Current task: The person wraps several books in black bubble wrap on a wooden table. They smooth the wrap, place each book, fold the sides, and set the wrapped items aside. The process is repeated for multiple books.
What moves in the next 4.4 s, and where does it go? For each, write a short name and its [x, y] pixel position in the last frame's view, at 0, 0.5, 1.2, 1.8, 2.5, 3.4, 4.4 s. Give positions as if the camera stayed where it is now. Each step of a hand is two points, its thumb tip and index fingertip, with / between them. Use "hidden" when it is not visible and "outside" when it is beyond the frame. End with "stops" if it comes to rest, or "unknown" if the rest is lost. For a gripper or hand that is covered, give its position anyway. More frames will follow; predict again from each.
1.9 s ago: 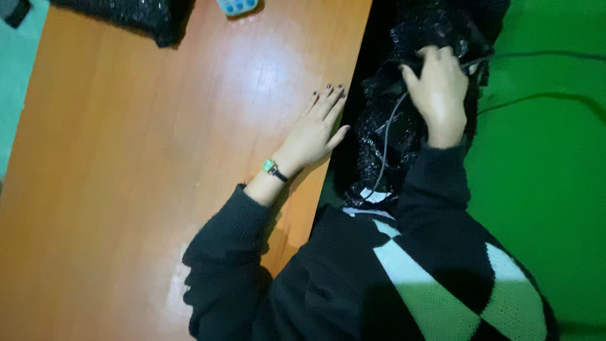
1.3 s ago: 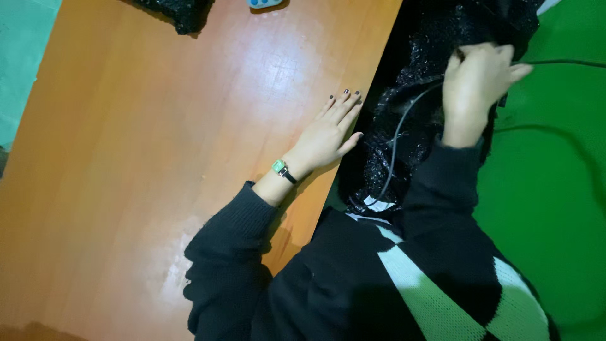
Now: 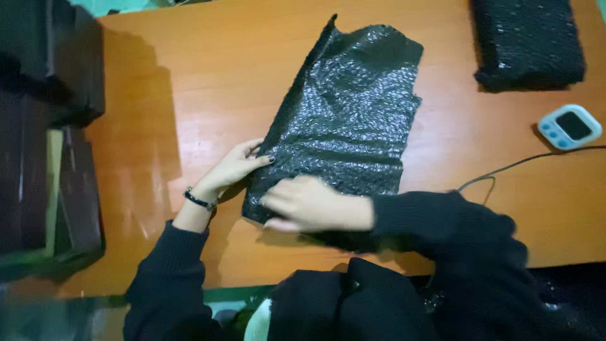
black bubble wrap sheet: [339, 128] [322, 152] [325, 153] [317, 159] [327, 170] [318, 153] [321, 169]
left hand: [271, 161]/[280, 144] [254, 158]/[260, 142] [329, 189]/[335, 152] [332, 189]/[324, 182] [280, 187]/[273, 144] [309, 180]/[304, 141] [327, 160]/[324, 128]
right hand: [272, 226]/[271, 202] [394, 127]/[397, 110] [440, 50]/[444, 37] [309, 168]/[303, 155] [366, 149]/[371, 121] [361, 125]/[370, 95] [332, 140]/[327, 112]

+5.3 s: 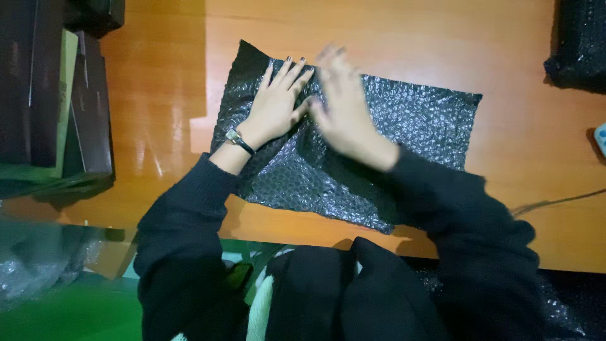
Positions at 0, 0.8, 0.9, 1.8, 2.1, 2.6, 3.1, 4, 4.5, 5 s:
black bubble wrap sheet: [343, 147] [346, 139] [347, 138] [315, 133] [319, 139] [335, 131] [339, 132] [331, 163] [310, 161] [306, 170]
left hand: [310, 101]/[309, 71] [344, 175]/[357, 140] [319, 157]/[328, 121] [288, 124]/[287, 87] [308, 132]/[314, 97] [262, 84]/[258, 55] [346, 130]/[354, 94] [267, 137]/[251, 89] [263, 142]/[256, 101] [261, 134]/[256, 126]
right hand: [316, 105]/[326, 61] [377, 111]/[400, 77] [377, 111]/[401, 78] [382, 158]/[399, 111] [374, 119]/[389, 79] [388, 88]/[391, 63] [353, 121]/[357, 91] [336, 128]/[331, 95] [216, 79]/[205, 75] outside

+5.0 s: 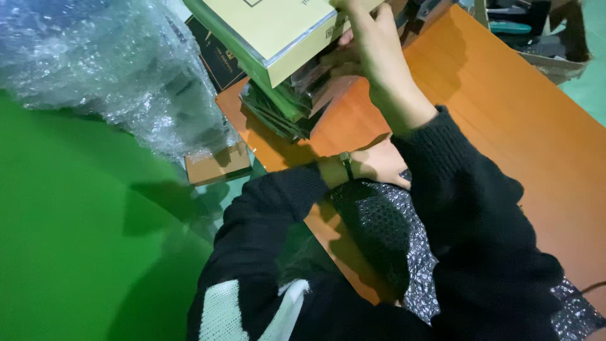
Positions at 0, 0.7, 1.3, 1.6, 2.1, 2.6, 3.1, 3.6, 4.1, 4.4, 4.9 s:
black bubble wrap sheet: [402, 242] [411, 247] [434, 229] [434, 231] [455, 238] [455, 238] [454, 238] [471, 228] [474, 226] [456, 222] [455, 225]
cream Vanilla Series book: [279, 24] [502, 128] [463, 249] [449, 250] [453, 249] [450, 247] [454, 248] [486, 240] stops
left hand: [405, 188]/[400, 177] [404, 192]/[421, 174] [407, 167]/[426, 135] [408, 169]/[427, 137] [390, 257]/[437, 242] [390, 255]/[432, 238] [393, 253]/[434, 238] [423, 254]/[465, 234] stops
right hand: outside/[343, 13] outside [515, 281]/[512, 260] [494, 286]/[496, 263] [516, 287]/[512, 279] outside [493, 270]/[516, 249] [557, 249]/[551, 236] [595, 253]/[594, 245] [547, 311]/[583, 324] [565, 332]/[557, 324]

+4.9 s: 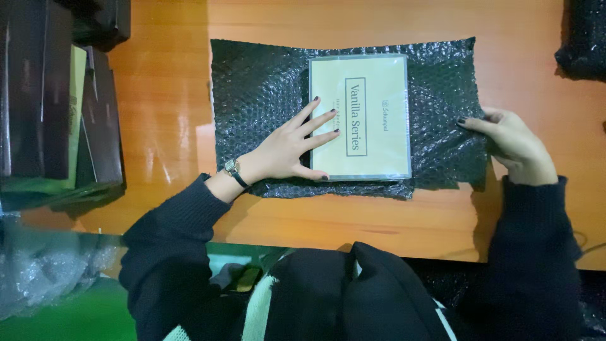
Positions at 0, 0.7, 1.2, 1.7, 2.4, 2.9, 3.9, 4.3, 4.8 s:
black bubble wrap sheet: [343, 121] [312, 123] [310, 121] [312, 126] [312, 124] [313, 107] [340, 118] [311, 106] [311, 109]
cream Vanilla Series book: [360, 117] [357, 117] [358, 117] [349, 121] [347, 122] [338, 116] [311, 157] [330, 115] [335, 108]
left hand: [325, 180]/[337, 134] [328, 180]/[338, 134] [328, 181]/[340, 135] [326, 185]/[338, 138] [319, 182]/[330, 125] [296, 113]/[300, 72] [339, 140]/[338, 100] [284, 89]/[287, 66] [322, 141]/[324, 103]
right hand: [465, 121]/[459, 120] [401, 121]/[398, 91] [419, 111]/[416, 95] [370, 130]/[392, 83] [381, 117]/[380, 87] [375, 129]/[379, 95] [377, 135]/[376, 125] [406, 161]/[375, 129] [401, 157]/[370, 130]

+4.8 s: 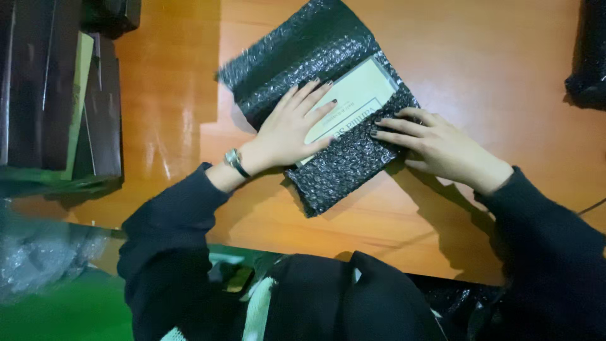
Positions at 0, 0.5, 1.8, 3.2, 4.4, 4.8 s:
black bubble wrap sheet: [322, 109] [333, 106] [339, 133] [337, 145] [337, 138] [341, 153]
left hand: [331, 142]/[336, 103] [310, 114]/[334, 94] [283, 88]/[289, 98] [337, 158]/[342, 116] [275, 131]/[270, 98] [281, 189]/[279, 154]
right hand: [408, 162]/[379, 133] [399, 165]/[402, 133] [354, 79]/[358, 79] [361, 142]/[367, 101] [367, 128]/[371, 94] [387, 149]/[387, 118]

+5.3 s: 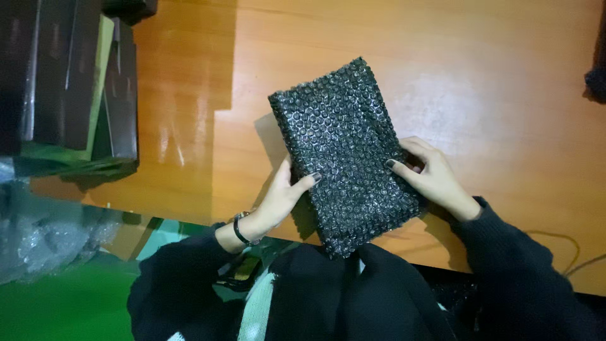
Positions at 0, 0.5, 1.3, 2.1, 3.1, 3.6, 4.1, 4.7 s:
black bubble wrap sheet: [346, 156] [357, 110] outside outside outside [584, 24] stops
left hand: [314, 176]/[306, 146] [316, 151]/[321, 118] [470, 10]/outside outside [539, 3]/outside [470, 73]/[488, 53] [470, 82]/[490, 64] [464, 93]/[473, 91]
right hand: [392, 167]/[391, 148] [404, 149]/[411, 115] outside outside outside [497, 71]/[507, 59] [575, 272]/[596, 272] [522, 279]/[519, 295]

